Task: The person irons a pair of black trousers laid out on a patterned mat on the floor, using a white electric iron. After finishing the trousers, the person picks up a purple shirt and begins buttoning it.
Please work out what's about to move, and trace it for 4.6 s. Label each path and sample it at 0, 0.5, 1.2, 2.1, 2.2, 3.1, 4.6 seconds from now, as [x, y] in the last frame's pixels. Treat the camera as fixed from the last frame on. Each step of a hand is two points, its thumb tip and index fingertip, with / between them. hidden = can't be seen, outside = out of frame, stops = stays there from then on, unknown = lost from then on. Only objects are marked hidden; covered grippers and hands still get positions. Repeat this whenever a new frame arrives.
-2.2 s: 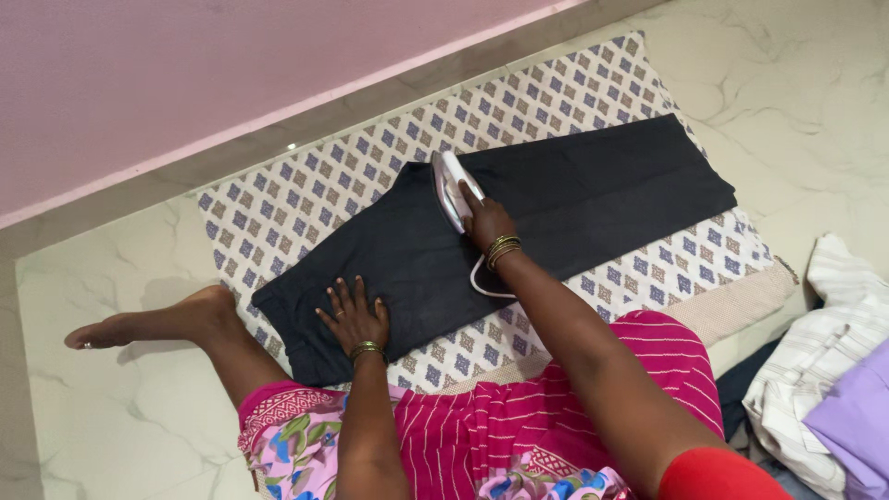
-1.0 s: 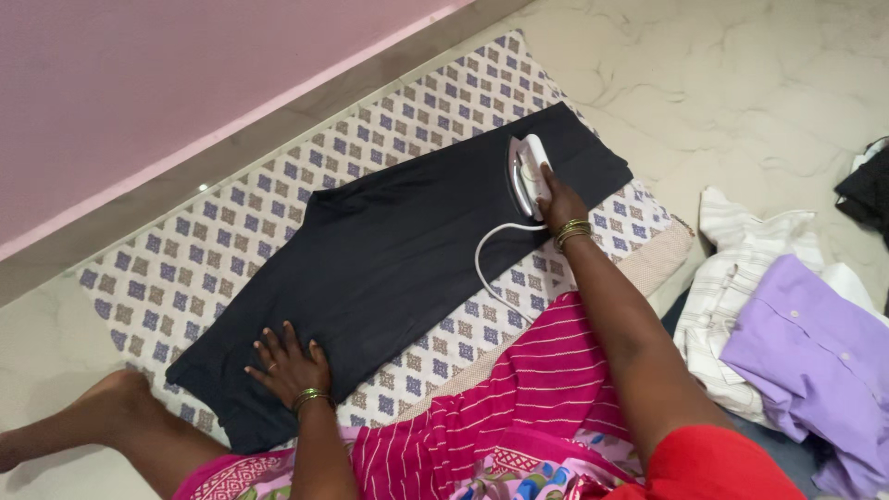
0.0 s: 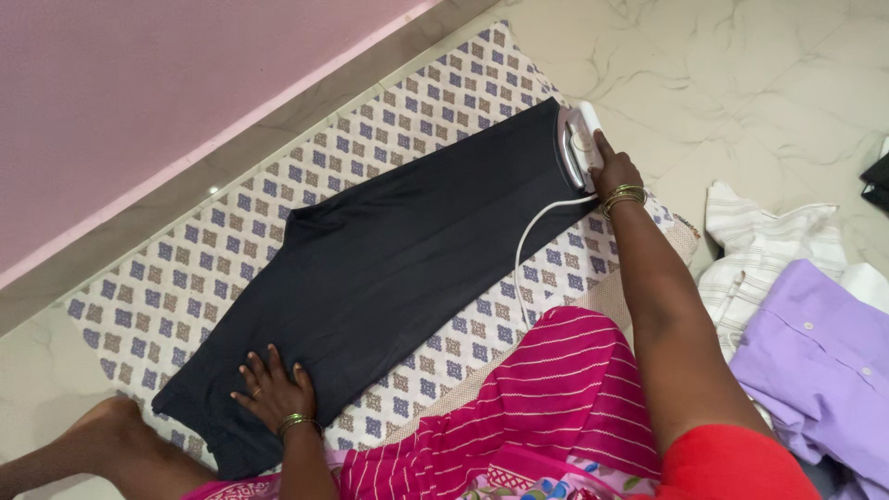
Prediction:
white electric iron: [579, 146] [612, 176] [617, 196] [653, 262] [662, 261] [657, 253] [657, 253]
black trousers: [382, 267] [382, 267] [382, 267] [382, 267] [382, 267] [397, 253] [469, 210]
left hand: [295, 363]/[268, 346] [293, 360]/[264, 342] [281, 434]/[292, 420] [254, 420]/[284, 410] [250, 419]/[268, 404] [242, 408]/[249, 391] [368, 297]/[345, 306]
right hand: [590, 171]/[598, 131] [624, 205]/[631, 165] [616, 189]/[644, 170] [641, 270]/[646, 255] [644, 266]/[650, 254] [589, 317]/[588, 301] [505, 200]/[513, 185]

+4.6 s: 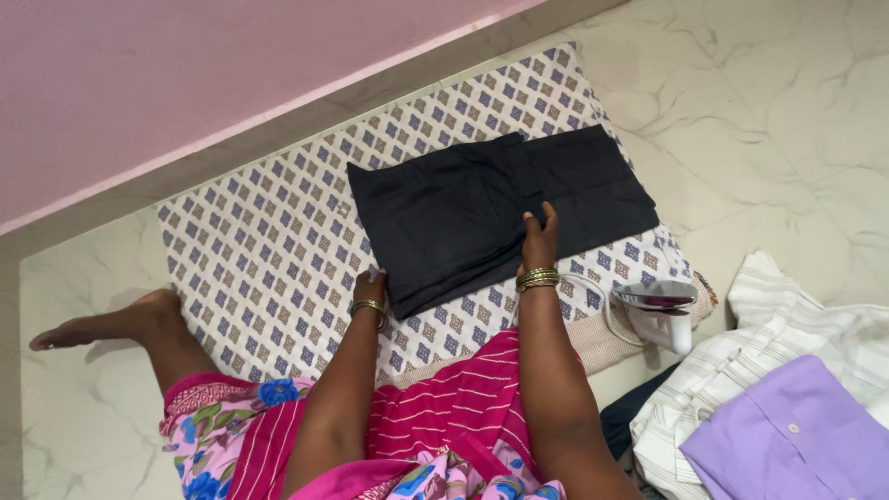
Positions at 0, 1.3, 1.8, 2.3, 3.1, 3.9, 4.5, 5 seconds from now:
white electric iron: [658, 312] [658, 312] [658, 312] [679, 305] [539, 241] [531, 182] [538, 229] [571, 289]
black trousers: [497, 215] [404, 263] [396, 261] stops
left hand: [386, 268]/[367, 270] [319, 378]/[290, 356] [377, 405]/[373, 385] [427, 440]/[433, 429] [360, 387]/[362, 362] [375, 366]/[369, 344] [374, 368]/[367, 344] [367, 372]/[362, 347]
right hand: [527, 215]/[544, 202] [490, 248]/[511, 221] [551, 268]/[559, 250] [665, 311]/[699, 308] [565, 242]/[578, 222] [547, 191]/[563, 170] [553, 231]/[571, 217] [600, 292]/[612, 266]

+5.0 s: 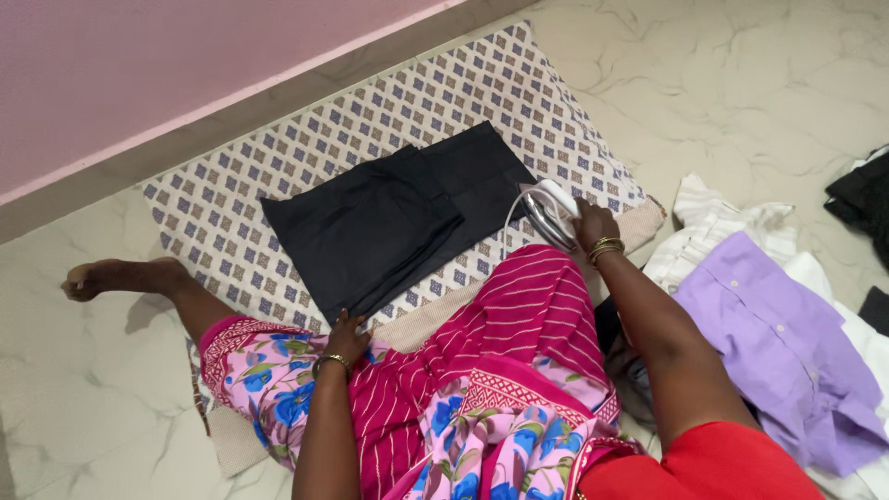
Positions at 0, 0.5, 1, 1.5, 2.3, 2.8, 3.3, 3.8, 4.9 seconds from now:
white electric iron: [551, 214] [443, 242] [350, 258] [328, 285] [291, 232] [283, 236] [284, 222] [330, 275] [339, 206]
left hand: [376, 329]/[366, 309] [357, 327]/[352, 311] [359, 327]/[355, 310] [357, 329]/[354, 309] [359, 329]/[353, 310] [359, 328]/[351, 307] [357, 324]/[350, 307] stops
right hand: [571, 219]/[576, 197] [480, 239]/[470, 215] [363, 253]/[366, 230] [363, 301]/[342, 261] [310, 254]/[305, 213] [312, 253]/[302, 211] [307, 240]/[306, 203] [357, 293]/[351, 253] [355, 227]/[358, 186]

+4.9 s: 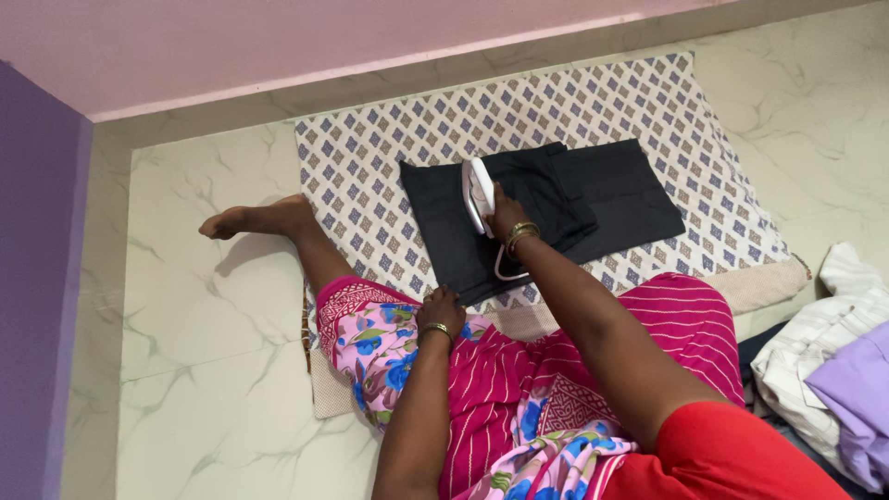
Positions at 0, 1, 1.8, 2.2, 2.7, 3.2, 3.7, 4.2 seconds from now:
white electric iron: [479, 196] [531, 223] [534, 220] [559, 221] [554, 178] [561, 200] [580, 244] [552, 258]
left hand: [463, 309]/[455, 293] [474, 322]/[469, 287] stops
right hand: [484, 219]/[498, 182] [539, 248]/[556, 210] [544, 242]/[555, 206] [566, 250]/[584, 212] [560, 207]/[581, 173] [568, 224]/[587, 189] [594, 265]/[604, 228] [580, 276]/[572, 238]

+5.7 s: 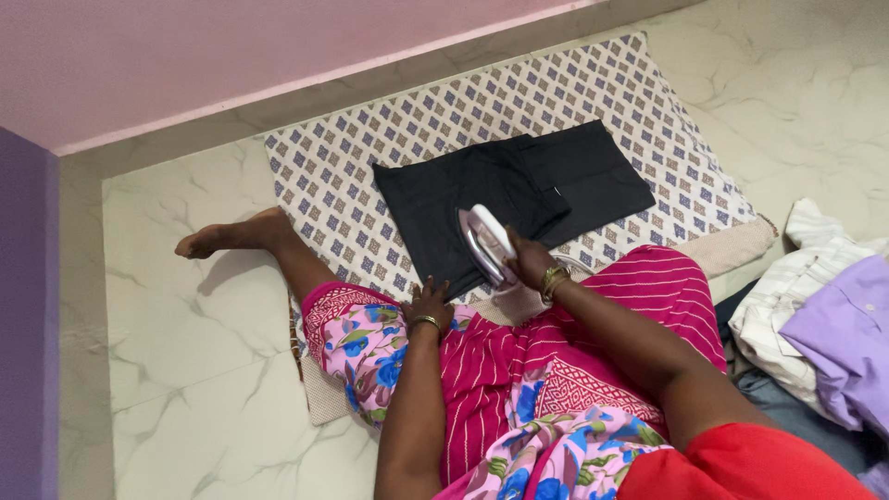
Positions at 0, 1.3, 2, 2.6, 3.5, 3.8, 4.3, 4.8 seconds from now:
white electric iron: [488, 244] [447, 210] [451, 265] [414, 220] [402, 205] [406, 213] [424, 249] [448, 265]
left hand: [451, 308]/[445, 280] [451, 308]/[443, 285] [447, 304]/[442, 290] [446, 306]/[440, 294] [447, 307]/[440, 296] [442, 303]/[440, 295] [438, 293]/[429, 285] [440, 306]/[434, 287]
right hand: [505, 262]/[507, 226] [456, 229]/[465, 193] [470, 289]/[468, 250] [426, 241]/[431, 205] [418, 226]/[420, 190] [422, 231]/[422, 196] [440, 270]/[441, 232] [464, 287]/[466, 247]

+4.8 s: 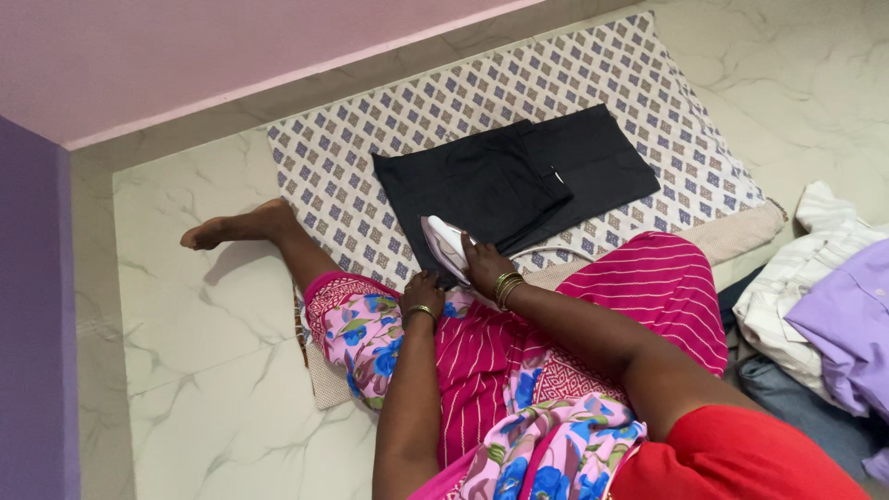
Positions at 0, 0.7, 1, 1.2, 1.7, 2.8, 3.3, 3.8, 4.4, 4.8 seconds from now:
white electric iron: [447, 249] [513, 211] [505, 214] [494, 215] [475, 194] [508, 174] [509, 145] [525, 173] [567, 195] [581, 190]
left hand: [441, 290]/[435, 271] [440, 293]/[435, 274] [438, 290]/[434, 275] [452, 293]/[445, 266] [451, 303]/[444, 271] [449, 304]/[442, 270] [446, 306]/[440, 272] [442, 306]/[438, 274] [445, 312]/[444, 280] [445, 321]/[435, 284]
right hand: [464, 271]/[466, 231] [527, 232]/[541, 195] [517, 237]/[529, 201] [510, 238]/[518, 201] [492, 213]/[493, 177] [521, 193]/[528, 159] [521, 162]/[534, 131] [540, 192]/[550, 158] [583, 209]/[594, 176] [594, 207]/[602, 174]

